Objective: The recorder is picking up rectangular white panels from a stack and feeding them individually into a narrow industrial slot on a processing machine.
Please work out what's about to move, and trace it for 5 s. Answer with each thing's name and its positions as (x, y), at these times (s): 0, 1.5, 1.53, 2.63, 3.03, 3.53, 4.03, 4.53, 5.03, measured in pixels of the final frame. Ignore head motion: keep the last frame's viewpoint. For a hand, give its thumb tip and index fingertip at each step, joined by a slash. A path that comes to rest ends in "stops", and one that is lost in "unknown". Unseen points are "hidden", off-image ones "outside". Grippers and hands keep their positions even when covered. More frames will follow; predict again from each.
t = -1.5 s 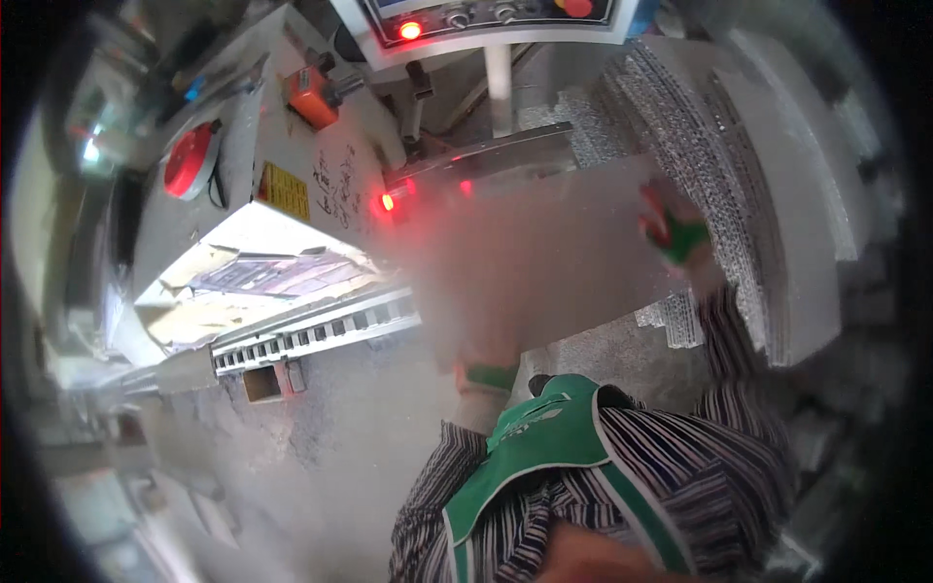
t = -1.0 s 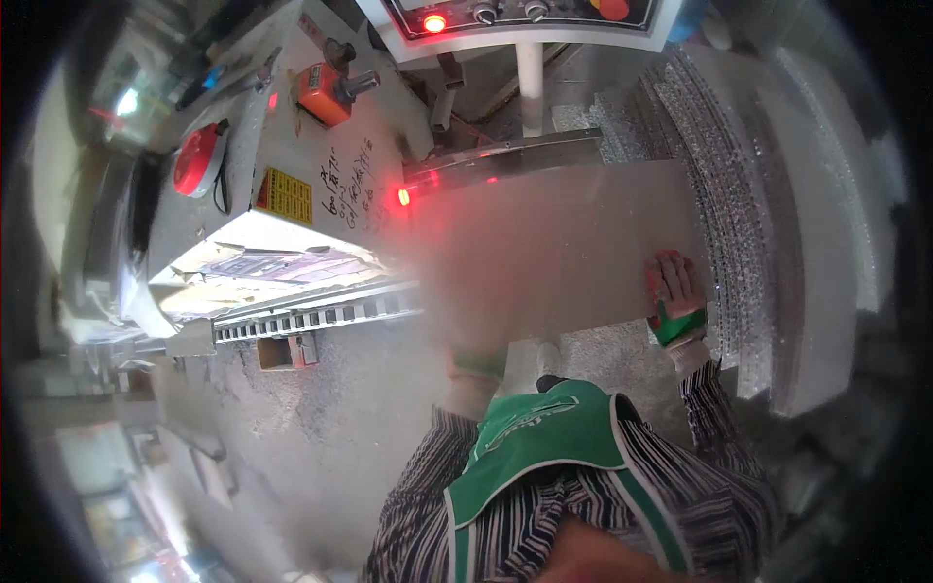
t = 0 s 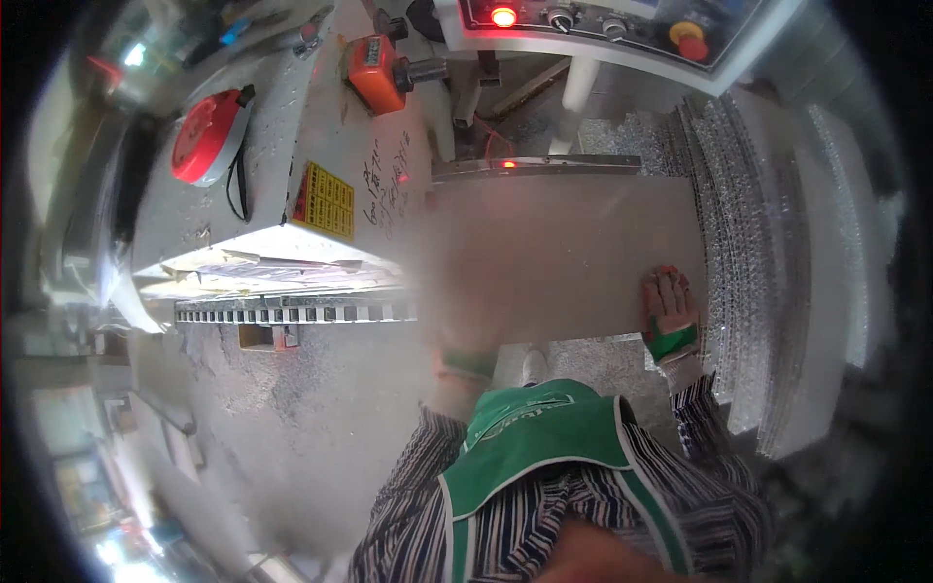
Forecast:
rectangular white panel: (551, 262) (394, 291) (400, 290) (249, 313) stops
rectangular white panel: (809, 277) (809, 277) (809, 277) (790, 300) (764, 319) (689, 218) (583, 366) (540, 373) (590, 384)
left hand: (496, 318)/(496, 280) (402, 412)/(387, 382) (399, 420)/(384, 391) (691, 394)/(706, 374) (725, 384)/(732, 361) (507, 429)/(518, 384) (397, 505)/(405, 484) (445, 378)/(461, 346) (481, 396)/(495, 354)
right hand: (652, 314)/(655, 277) (517, 317)/(514, 281) (503, 315)/(501, 286) (823, 395)/(819, 406) (796, 428)/(802, 426) (744, 479)/(788, 492) (671, 450)/(669, 410) (581, 466)/(572, 441) (614, 463)/(609, 439)

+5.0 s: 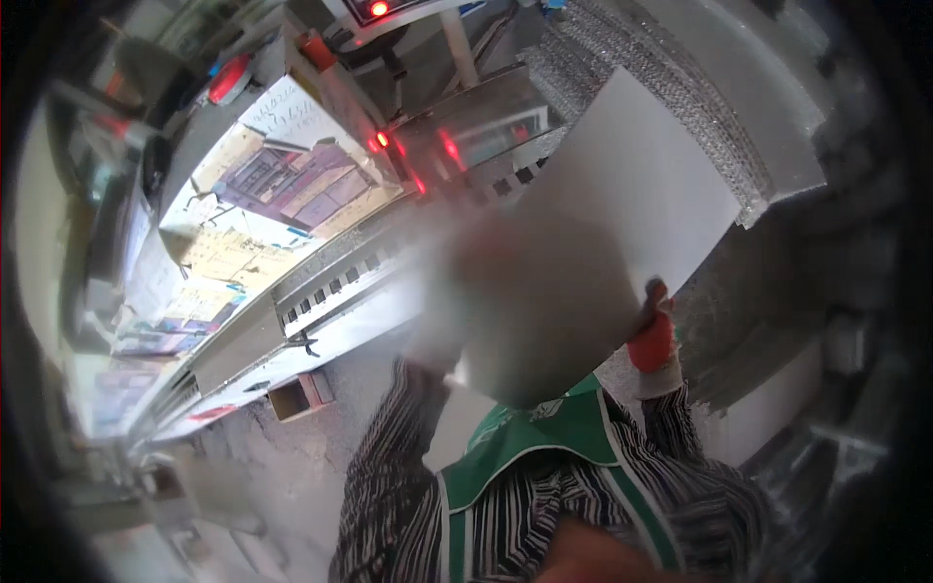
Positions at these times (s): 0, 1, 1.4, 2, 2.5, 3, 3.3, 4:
rectangular white panel: (590, 248) (509, 174) (509, 166) (498, 143) (489, 149) (477, 155) (451, 164) (411, 186)
left hand: (491, 279)/(481, 232) (545, 254)/(534, 214) (525, 244)/(516, 211) (502, 236)/(496, 198) (497, 240)/(490, 200) (482, 248)/(475, 214) (459, 256)/(449, 232) (405, 288)/(394, 260)
right hand: (655, 292)/(636, 276) (612, 185)/(594, 177) (615, 223)/(610, 216) (608, 176)/(597, 149) (608, 184)/(594, 159) (599, 187)/(584, 160) (578, 200)/(562, 173) (520, 215)/(505, 196)

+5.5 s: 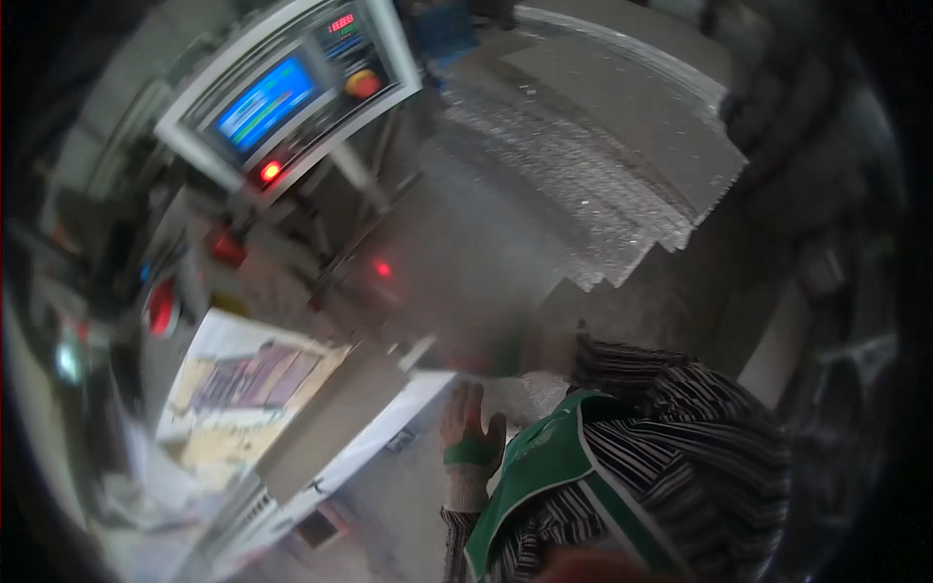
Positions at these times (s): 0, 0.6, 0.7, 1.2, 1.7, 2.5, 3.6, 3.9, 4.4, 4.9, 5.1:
rectangular white panel: (335, 420) (262, 460) stops
rectangular white panel: (627, 124) (616, 137) (623, 143) (586, 210) (475, 354) (496, 351) (455, 297) (441, 282) (429, 279) (417, 285) (411, 290)
left hand: (502, 419)/(481, 386) (632, 223)/(620, 211) (649, 207)/(640, 199) (538, 327)/(526, 299) (362, 352)/(371, 327) (500, 479)/(470, 458) (467, 375)/(453, 347) (451, 360)/(440, 329) (441, 361)/(425, 329) (432, 364)/(416, 335) (431, 369)/(417, 339)
right hand: (460, 364)/(440, 325) (709, 143)/(719, 151) (710, 152)/(717, 155) (723, 230)/(729, 199) (578, 376)/(560, 362) (571, 356)/(566, 339) (569, 318)/(567, 289) (539, 265)/(517, 236) (533, 258)/(513, 240) (532, 263)/(508, 243) (531, 266)/(507, 247)

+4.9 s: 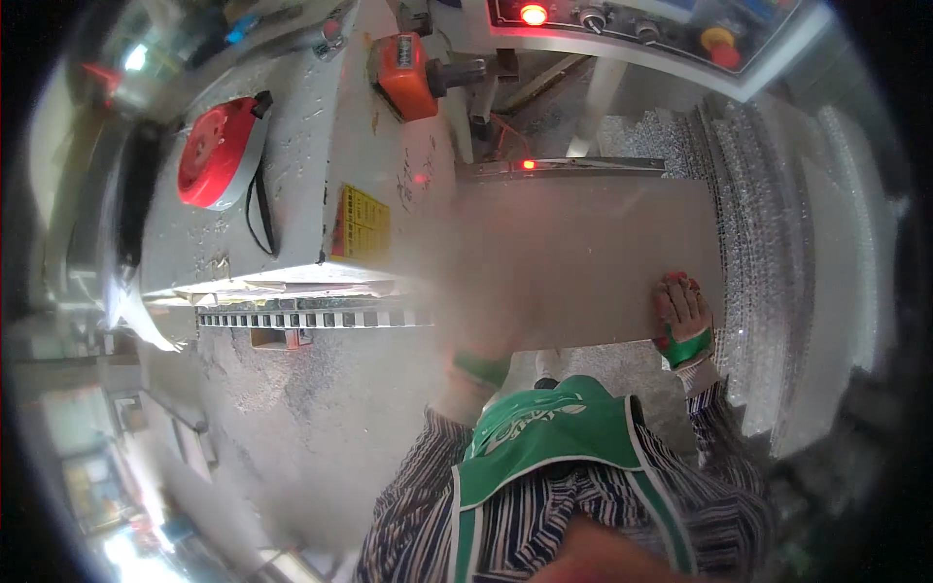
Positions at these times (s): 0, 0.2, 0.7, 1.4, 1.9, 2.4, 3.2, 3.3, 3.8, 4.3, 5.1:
rectangular white panel: (569, 265) (557, 266) (525, 288) (403, 352) (356, 353) (187, 365) stops
rectangular white panel: (824, 284) (824, 284) (824, 284) (824, 284) (824, 284) (824, 284) (808, 306) (795, 311) (744, 353) (614, 353) (599, 297)
left hand: (511, 334)/(520, 298) (506, 338)/(518, 304) (465, 319)/(478, 294) (435, 406)/(421, 377) (422, 465)/(413, 439) (475, 462)/(480, 435) (784, 412)/(778, 390) (782, 394)/(770, 382) (661, 445)/(672, 384) (470, 422)/(468, 371) (568, 404)/(574, 375)
right hand: (660, 319)/(662, 288) (656, 320)/(657, 289) (617, 309)/(614, 280) (565, 308)/(559, 270) (506, 306)/(509, 262) (574, 428)/(604, 392) (816, 408)/(828, 398) (818, 399)/(821, 397) (799, 428)/(810, 395) (686, 403)/(700, 369) (654, 362)/(638, 336)

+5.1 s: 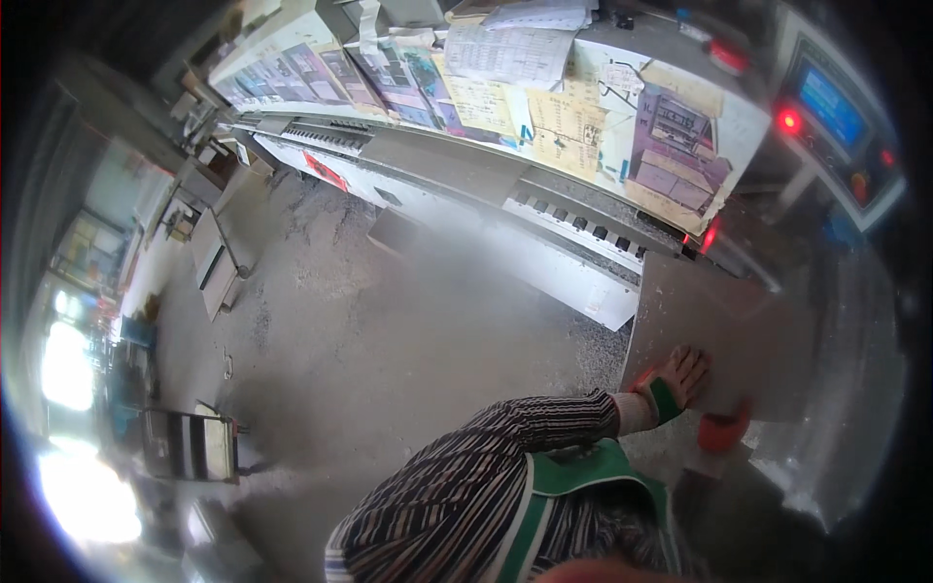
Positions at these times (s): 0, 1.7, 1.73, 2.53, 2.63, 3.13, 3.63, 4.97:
rectangular white panel: (722, 343) (751, 357) (752, 355) (763, 294) (767, 295) (757, 273) (727, 274) (629, 242)
left hand: (684, 400)/(701, 374) (677, 414)/(700, 392) (679, 409)/(701, 386) (689, 341)/(713, 321) (688, 337)/(714, 318) (685, 320)/(702, 292) (657, 302)/(674, 284) (457, 421)/(445, 396)
right hand: (748, 403)/(739, 383) (746, 415)/(743, 396) (747, 413)/(745, 394) (743, 406)/(755, 393) (754, 391)/(776, 373) (762, 375)/(778, 343) (742, 359)/(750, 339) (697, 313)/(707, 270)

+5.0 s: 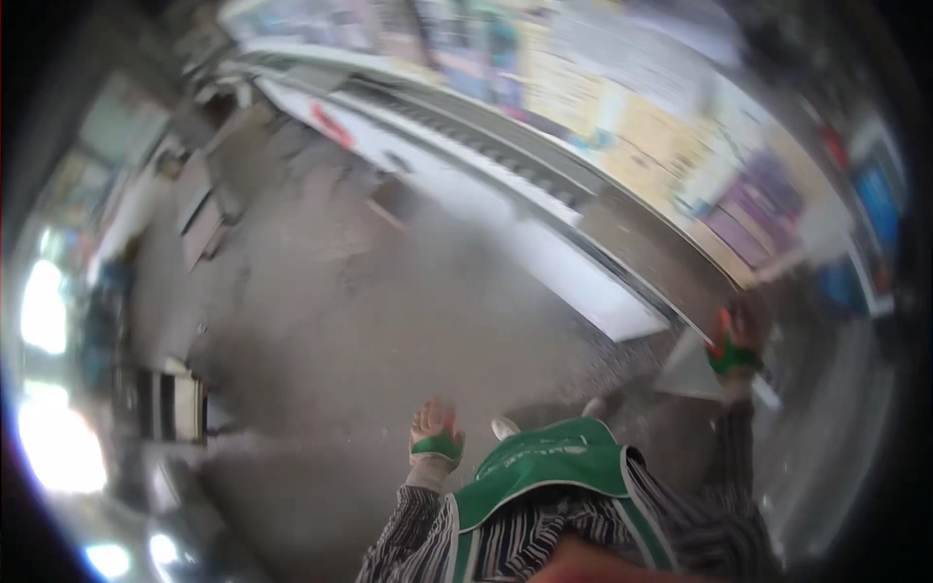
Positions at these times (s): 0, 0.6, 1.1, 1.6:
rectangular white panel: (663, 270) (665, 238) hidden hidden
left hand: (461, 434)/(449, 406) (355, 325)/(349, 302) (282, 392)/(289, 390) (229, 223)/(229, 221)
right hand: (710, 347)/(728, 308) (703, 318)/(720, 285) (422, 243)/(454, 237) (321, 204)/(335, 197)

